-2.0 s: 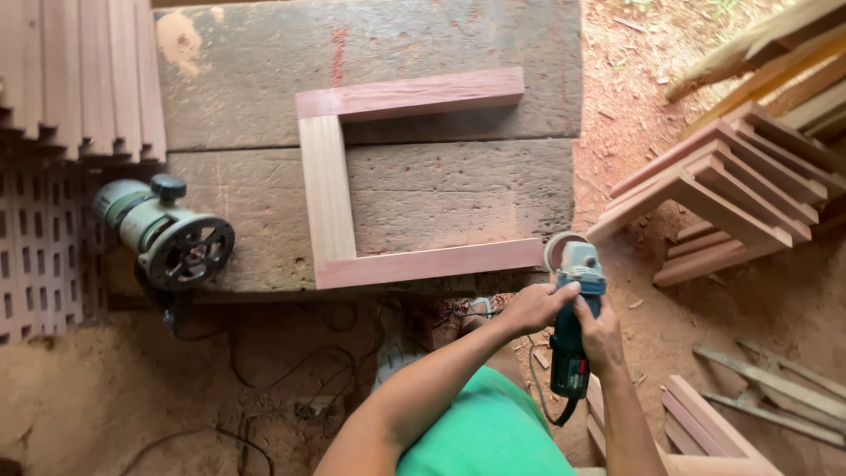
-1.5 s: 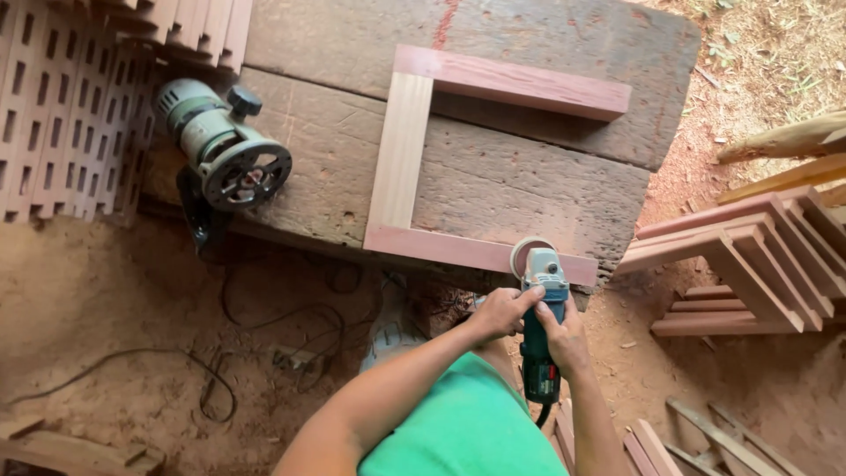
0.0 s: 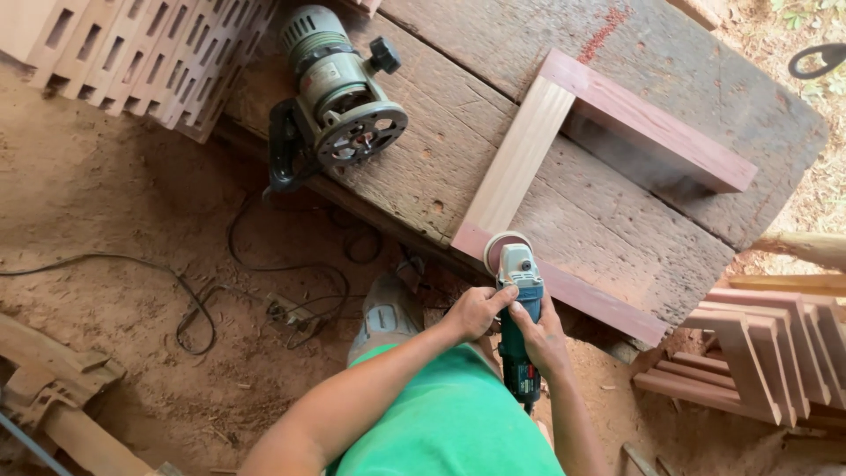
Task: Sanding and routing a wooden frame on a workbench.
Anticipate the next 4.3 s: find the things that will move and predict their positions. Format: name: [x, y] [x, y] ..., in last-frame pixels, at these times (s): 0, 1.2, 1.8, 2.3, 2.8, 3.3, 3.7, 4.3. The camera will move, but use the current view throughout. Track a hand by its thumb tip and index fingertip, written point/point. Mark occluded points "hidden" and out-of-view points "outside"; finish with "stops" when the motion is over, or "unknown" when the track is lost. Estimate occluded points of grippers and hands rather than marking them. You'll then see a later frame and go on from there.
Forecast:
teal angle grinder with sanding disc: [520, 311] [520, 317] [563, 347] [594, 370] [654, 414] [608, 386] [582, 361] [544, 333]
left hand: [517, 290]/[507, 314] [514, 297]/[504, 319] [553, 325]/[539, 342] [589, 348]/[565, 355] [687, 408]/[637, 400] [611, 364]/[586, 377] [583, 339]/[564, 356] [533, 313]/[524, 326]
right hand: [507, 305]/[519, 283] [500, 315]/[532, 285] [550, 339]/[578, 310] [587, 367]/[612, 341] [646, 397]/[651, 394] [610, 376]/[626, 360] [576, 352]/[598, 329] [537, 330]/[560, 303]

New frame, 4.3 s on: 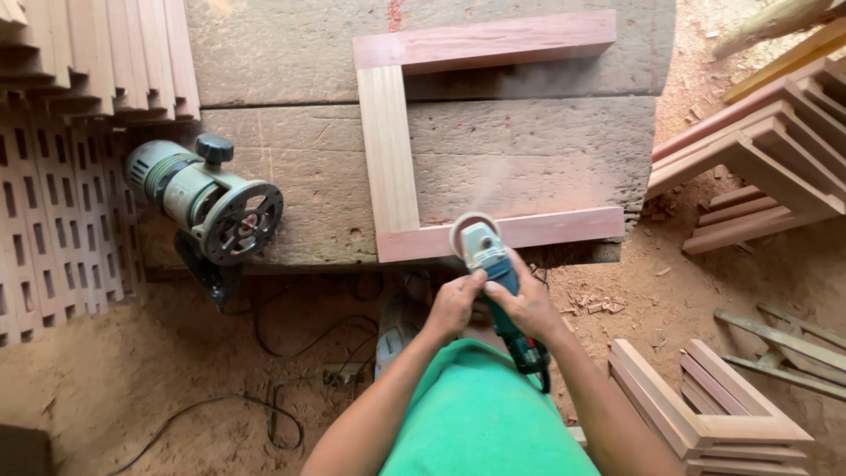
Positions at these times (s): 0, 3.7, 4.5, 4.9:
teal angle grinder with sanding disc: [500, 284] [660, 317] [582, 244] [563, 242]
U-shaped wooden frame: [389, 149] [549, 71] [521, 88] [521, 88]
left hand: [480, 271]/[486, 285] [471, 273]/[478, 236] [583, 227]/[577, 247] [560, 221]/[560, 244]
right hand: [483, 288]/[498, 247] [642, 330]/[658, 319] [570, 243]/[577, 221] [555, 238]/[558, 219]

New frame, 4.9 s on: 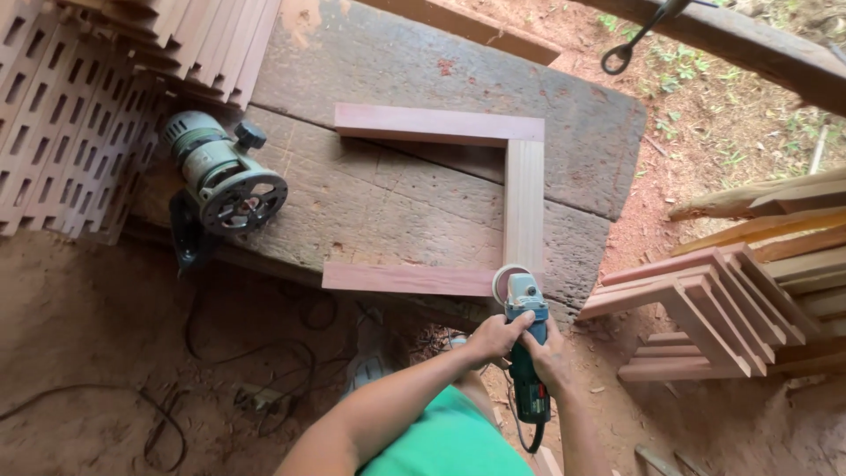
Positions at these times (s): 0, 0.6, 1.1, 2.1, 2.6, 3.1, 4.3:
teal angle grinder with sanding disc: [527, 337] [471, 323] [428, 316] [365, 315] [394, 320] [451, 332] [527, 337]
left hand: [530, 317]/[524, 339] [470, 302]/[465, 325] [423, 297]/[427, 321] [358, 304]/[371, 323] [388, 310]/[395, 327] [446, 319]/[448, 339] [524, 320]/[516, 343]
right hand: [521, 331]/[526, 317] [451, 323]/[466, 300] [407, 323]/[420, 299] [337, 326]/[361, 285] [367, 328]/[395, 287] [425, 335]/[450, 295] [508, 338]/[523, 306]

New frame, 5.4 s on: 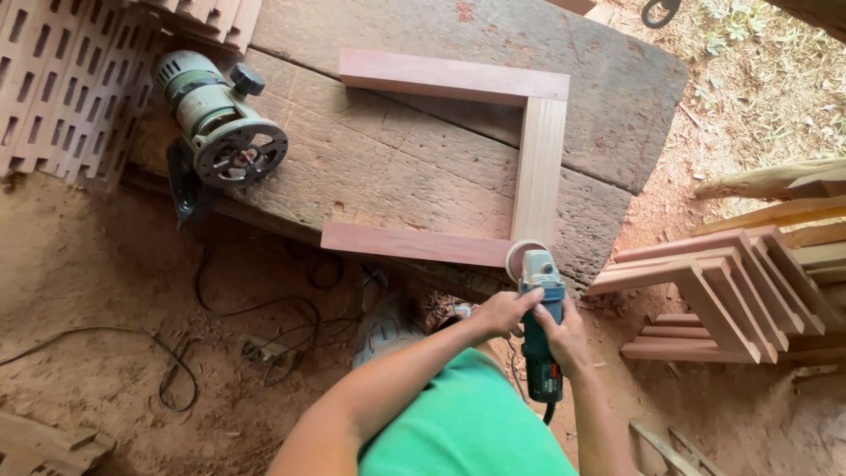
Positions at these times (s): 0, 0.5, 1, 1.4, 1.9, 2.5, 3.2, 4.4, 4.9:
teal angle grinder with sanding disc: [542, 317] [504, 310] [544, 324] [570, 327] [566, 328] [513, 309] [449, 293] [561, 328] [572, 326]
left hand: [542, 294]/[530, 313] [494, 291]/[490, 312] [543, 303]/[530, 322] [570, 306]/[554, 323] [575, 308]/[550, 334] [512, 289]/[502, 314] [443, 277]/[446, 301] [558, 305]/[546, 327] [577, 305]/[555, 332]
right hand: [521, 306]/[538, 285] [483, 309]/[506, 273] [529, 316]/[549, 290] [555, 318]/[567, 306] [556, 320]/[564, 312] [495, 298]/[508, 285] [426, 293]/[446, 260] [542, 318]/[556, 304] [563, 314]/[573, 306]

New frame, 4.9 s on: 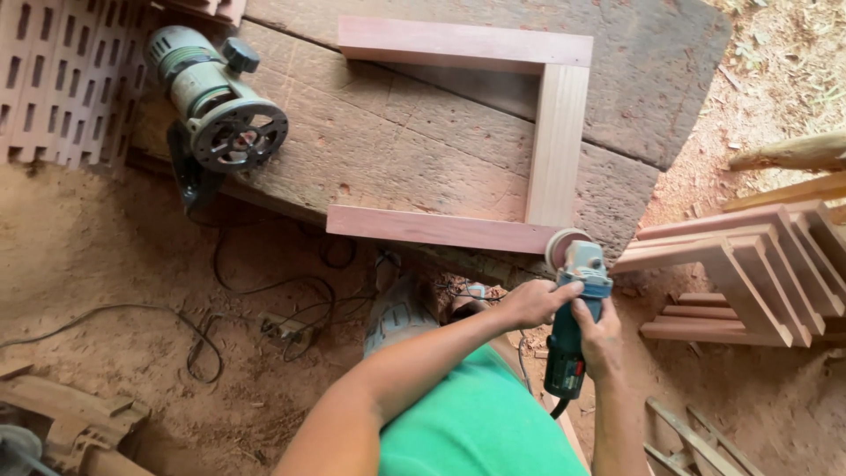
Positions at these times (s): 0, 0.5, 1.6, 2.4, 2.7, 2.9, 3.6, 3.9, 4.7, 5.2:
teal angle grinder with sanding disc: [576, 309] [503, 287] [419, 269] [376, 261] [389, 269] [399, 270] [511, 293] [475, 289] [391, 270] [382, 274]
left hand: [582, 288]/[558, 315] [495, 266]/[494, 293] [396, 252]/[413, 280] [354, 253]/[378, 271] [365, 255]/[389, 276] [378, 260]/[397, 281] [501, 270]/[498, 294] [464, 269]/[465, 295] [370, 256]/[385, 285] [362, 261]/[379, 289]
right hand: [567, 297]/[578, 288] [481, 282]/[495, 264] [400, 268]/[418, 250] [354, 276]/[375, 235] [364, 277]/[395, 231] [370, 278]/[404, 230] [499, 284]/[517, 276] [459, 283]/[478, 266] [363, 275]/[394, 231] [357, 282]/[389, 237]

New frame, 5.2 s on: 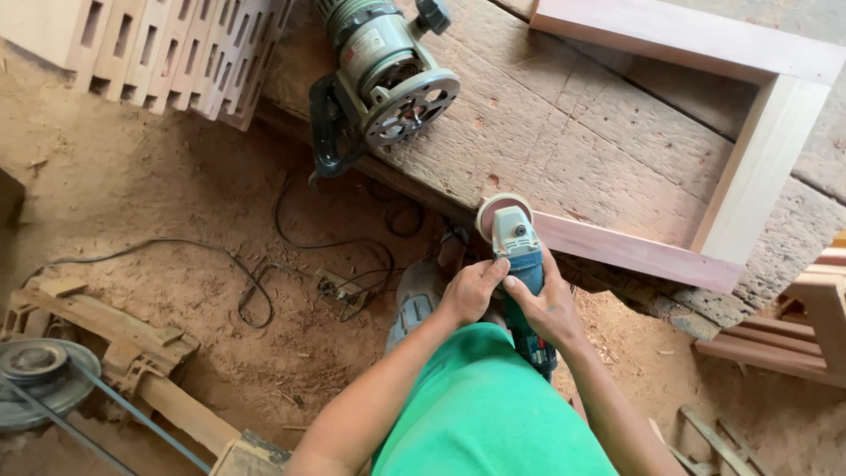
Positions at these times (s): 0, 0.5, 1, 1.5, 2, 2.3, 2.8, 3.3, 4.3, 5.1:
teal angle grinder with sanding disc: [522, 275] [551, 288] [591, 310] [630, 331] [695, 356] [642, 324] [576, 282] [539, 268] [538, 278] [524, 274]
left hand: [507, 258]/[510, 289] [538, 271]/[535, 296] [579, 286]/[569, 311] [624, 305]/[606, 323] [715, 339]/[669, 344] [648, 305]/[619, 319] [569, 267]/[557, 292] [522, 257]/[522, 282] [527, 264]/[527, 284] [512, 259]/[513, 282]
right hand: [498, 280]/[531, 235] [531, 288]/[562, 246] [571, 308]/[602, 270] [613, 325]/[643, 293] [696, 352]/[701, 338] [627, 312]/[644, 296] [557, 283]/[581, 248] [520, 274]/[545, 230] [513, 283]/[546, 234] [505, 281]/[535, 235]

